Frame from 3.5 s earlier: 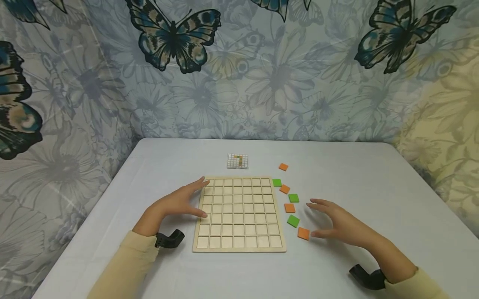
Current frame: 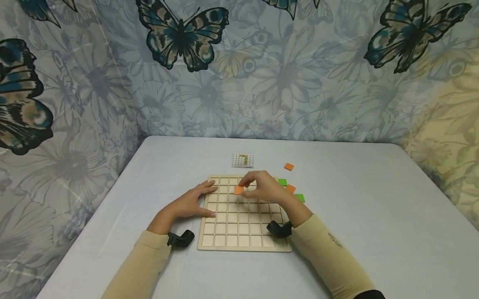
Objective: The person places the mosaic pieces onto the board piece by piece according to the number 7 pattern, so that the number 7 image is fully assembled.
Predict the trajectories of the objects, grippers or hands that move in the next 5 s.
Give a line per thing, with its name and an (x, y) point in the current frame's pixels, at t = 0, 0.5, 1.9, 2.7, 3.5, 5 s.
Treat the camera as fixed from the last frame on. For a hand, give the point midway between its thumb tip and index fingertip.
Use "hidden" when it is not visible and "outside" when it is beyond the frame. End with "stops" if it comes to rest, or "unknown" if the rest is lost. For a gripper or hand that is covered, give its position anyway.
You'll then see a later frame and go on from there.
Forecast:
orange square tile: (239, 190) (230, 185) (233, 189) stops
right hand: (246, 191) (236, 187) (239, 189) (268, 191) (299, 209) (306, 225)

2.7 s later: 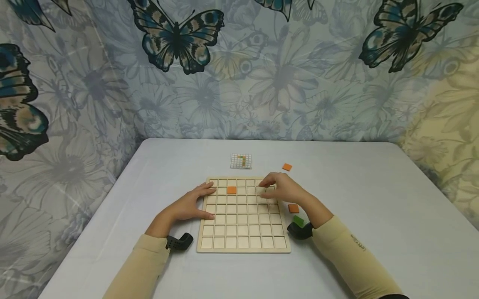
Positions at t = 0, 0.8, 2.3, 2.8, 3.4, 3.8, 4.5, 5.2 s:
green square tile: (299, 221) (299, 221) (298, 222) (298, 222) (296, 218) (285, 209) (263, 198) (245, 190)
right hand: (266, 192) (297, 209) (305, 225) (306, 226) (304, 221) (294, 212) (272, 200) (253, 191)

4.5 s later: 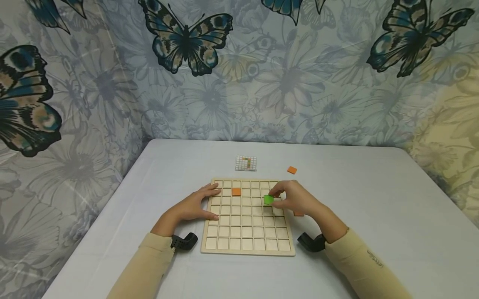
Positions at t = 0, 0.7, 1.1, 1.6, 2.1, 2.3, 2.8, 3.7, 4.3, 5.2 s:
green square tile: (269, 200) (251, 191) (246, 189) stops
right hand: (277, 202) (258, 192) (253, 191) (253, 192) (253, 192) (253, 192) (253, 192) (279, 193) (295, 204) (305, 214)

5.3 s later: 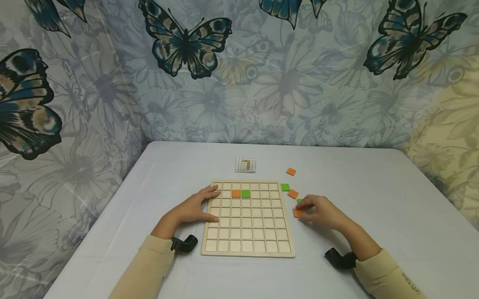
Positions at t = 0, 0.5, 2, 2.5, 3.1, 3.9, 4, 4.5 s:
orange square tile: (298, 213) (298, 213) (284, 202) (273, 196) (262, 192) (255, 192) stops
right hand: (305, 215) (306, 215) (293, 203) (281, 198) (269, 194) (262, 193) stops

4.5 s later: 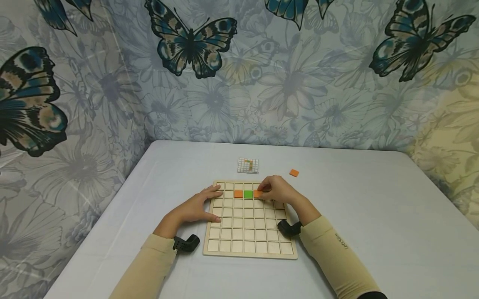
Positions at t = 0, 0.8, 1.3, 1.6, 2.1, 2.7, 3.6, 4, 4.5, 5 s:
green square tile: (305, 204) (305, 204) (305, 204) (305, 204) (305, 204) (306, 205) (305, 204) (304, 204) (299, 203) (289, 201)
right hand: (264, 195) (265, 194) (285, 193) (297, 197) (308, 203) (313, 206) (314, 206) (313, 205) (308, 204) (298, 203)

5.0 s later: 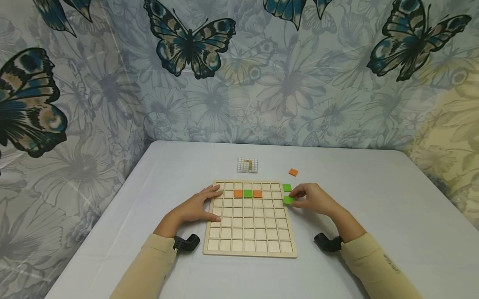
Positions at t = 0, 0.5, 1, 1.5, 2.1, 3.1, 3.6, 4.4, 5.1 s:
green square tile: (288, 200) (273, 197) (262, 198) (258, 201) stops
right hand: (297, 202) (282, 199) (270, 200) (267, 202) (265, 204) (269, 200) (286, 193) (303, 194) (303, 196)

